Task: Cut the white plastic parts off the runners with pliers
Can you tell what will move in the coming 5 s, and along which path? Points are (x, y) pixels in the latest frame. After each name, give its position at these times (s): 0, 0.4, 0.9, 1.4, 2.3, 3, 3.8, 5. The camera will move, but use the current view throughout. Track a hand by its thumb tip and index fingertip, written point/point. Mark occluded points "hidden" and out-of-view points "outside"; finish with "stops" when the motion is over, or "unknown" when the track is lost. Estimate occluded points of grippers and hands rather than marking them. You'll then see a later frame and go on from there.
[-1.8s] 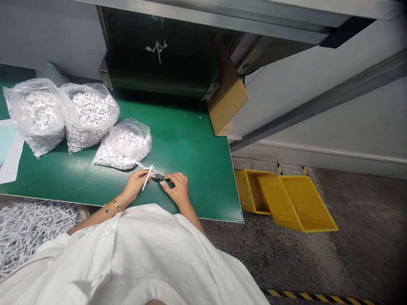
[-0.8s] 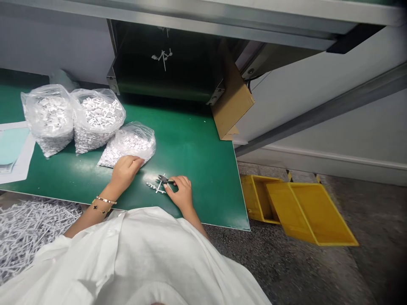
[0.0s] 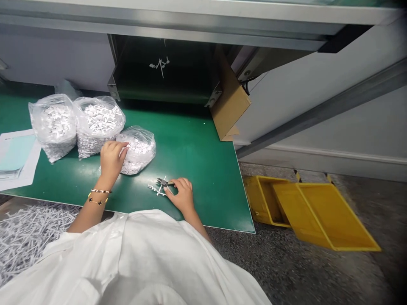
white plastic runner: (160, 188) (160, 186) (154, 176) (157, 195) (163, 171) stops
left hand: (128, 148)/(129, 145) (155, 187)/(154, 185) (148, 184)/(151, 181) (146, 194)/(155, 188) (154, 178)/(157, 177) stops

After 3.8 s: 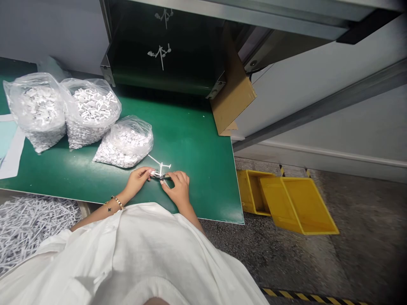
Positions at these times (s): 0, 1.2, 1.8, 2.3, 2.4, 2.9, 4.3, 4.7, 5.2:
black-handled cutting pliers: (163, 177) (164, 179) (164, 176) (161, 177) (161, 177) (161, 181) (168, 178) (186, 175) (180, 196)
white plastic runner: (161, 165) (163, 166) (172, 163) (172, 163) (172, 163) (173, 162) outside hidden hidden
small white plastic part: (153, 174) (153, 173) (145, 167) (8, 104) hidden hidden hidden hidden hidden
left hand: (152, 171)/(154, 171) (152, 170)/(155, 171) (141, 164)/(145, 163) (20, 107)/(9, 100) (40, 110)/(24, 100) (171, 169)/(178, 164) outside (102, 182)/(105, 169) (143, 133)/(147, 128)
right hand: (163, 180)/(165, 176) (162, 181)/(165, 178) (165, 181)/(166, 175) (163, 182)/(165, 175) (163, 182)/(165, 175) (162, 183)/(164, 176) (166, 183)/(170, 173) (184, 179)/(179, 171) (180, 196)/(178, 193)

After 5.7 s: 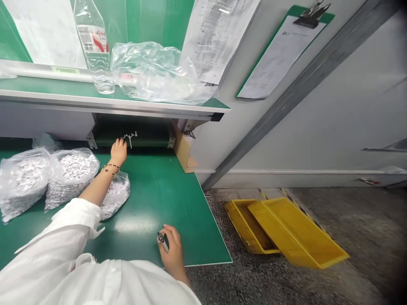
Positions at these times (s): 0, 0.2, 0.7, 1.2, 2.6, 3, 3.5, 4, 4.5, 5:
black-handled cutting pliers: (163, 241) (162, 240) (161, 241) (147, 228) (141, 222) stops
white plastic runner: (130, 138) (129, 138) (149, 178) (137, 205) (138, 208) (139, 209) (140, 210) (150, 201) stops
small white plastic part: hidden hidden hidden (131, 215) (132, 218) (133, 219) (133, 220) (132, 219) (40, 171) hidden
left hand: (125, 148)/(128, 143) (125, 145)/(128, 143) (140, 179)/(142, 178) (130, 213)/(129, 211) (130, 216)/(131, 216) (132, 217)/(132, 217) (132, 217)/(133, 217) (131, 218)/(133, 217) (42, 171)/(37, 167) (123, 190)/(126, 186)
right hand: (161, 238)/(159, 234) (161, 238)/(159, 234) (160, 239)/(158, 234) (150, 231)/(152, 224) (144, 224)/(144, 216) (145, 224)/(144, 219) (146, 224)/(146, 224) (147, 223)/(146, 222) (147, 223)/(146, 220) (146, 226)/(144, 223)

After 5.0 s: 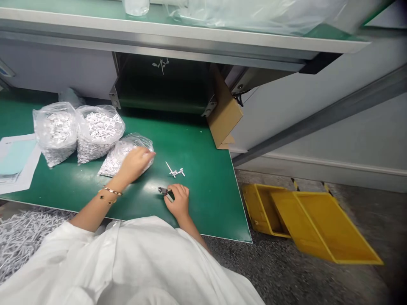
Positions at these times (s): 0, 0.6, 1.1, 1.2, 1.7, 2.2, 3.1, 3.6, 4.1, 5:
black-handled cutting pliers: (167, 192) (169, 203) (167, 197) (167, 197) (165, 190) (166, 190) (166, 191) (167, 189) (170, 190) (176, 198)
white plastic runner: (174, 172) (182, 174) (169, 177) (168, 178) (154, 181) (155, 176) (154, 175) (164, 173) (164, 173) (170, 165)
small white plastic part: hidden hidden hidden hidden hidden (157, 187) (157, 187) (156, 186) (131, 151) hidden
left hand: (148, 158)/(152, 154) (182, 172)/(179, 172) (164, 186)/(171, 184) (163, 188)/(170, 185) (155, 183)/(153, 183) (155, 184)/(155, 185) (155, 187)/(156, 188) (156, 186)/(157, 186) (132, 152)/(133, 148) (181, 176)/(179, 178)
right hand: (168, 194)/(167, 191) (169, 199)/(168, 197) (168, 197)/(167, 194) (167, 197)/(166, 194) (168, 192)/(167, 188) (168, 191)/(168, 186) (168, 191)/(167, 189) (170, 191)/(169, 192) (171, 191)/(169, 192) (176, 194)/(175, 196)

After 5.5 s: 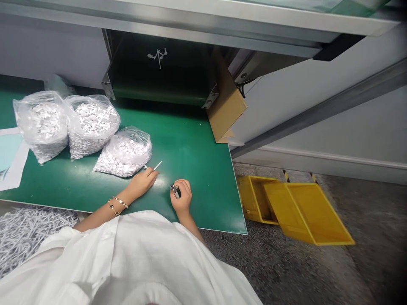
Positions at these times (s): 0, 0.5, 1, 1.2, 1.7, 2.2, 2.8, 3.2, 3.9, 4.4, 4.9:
black-handled cutting pliers: (176, 190) (171, 188) (175, 180) (165, 184) (163, 184) (164, 186) (165, 184) (163, 185) (181, 184) (185, 186) (184, 159)
white plastic runner: (153, 168) (155, 180) (158, 185) (153, 188) (152, 190) (151, 187) (178, 158) (178, 158) (180, 157) (186, 155) (184, 154)
small white plastic part: hidden (146, 179) (150, 180) (149, 180) (152, 182) (153, 182) (153, 181) (112, 140) hidden hidden hidden
left hand: (155, 177)/(158, 174) (147, 180)/(149, 175) (150, 181)/(150, 178) (150, 181)/(151, 178) (152, 183)/(153, 180) (153, 182)/(154, 180) (152, 182)/(153, 178) (114, 144)/(113, 141) (172, 168)/(181, 162) (174, 176)/(179, 172) (153, 197)/(159, 190)
right hand: (174, 188)/(172, 190) (170, 188)/(169, 190) (175, 184)/(175, 179) (168, 186)/(167, 181) (165, 187)/(164, 182) (165, 186)/(165, 184) (168, 186)/(167, 186) (167, 187)/(165, 185) (178, 182)/(176, 182) (178, 184)/(179, 182) (181, 160)/(182, 157)

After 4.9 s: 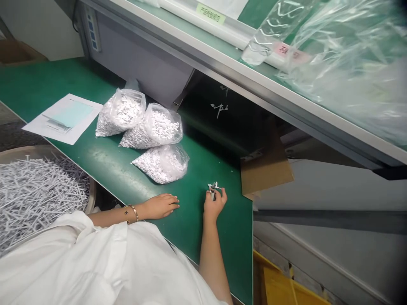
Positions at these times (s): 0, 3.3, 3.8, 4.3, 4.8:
black-handled cutting pliers: (212, 192) hidden (181, 211) (195, 232) (188, 227)
left hand: (173, 211)/(180, 208) (6, 196)/(6, 199) (81, 169)/(79, 154) (177, 220)/(183, 214) (176, 213)/(180, 209)

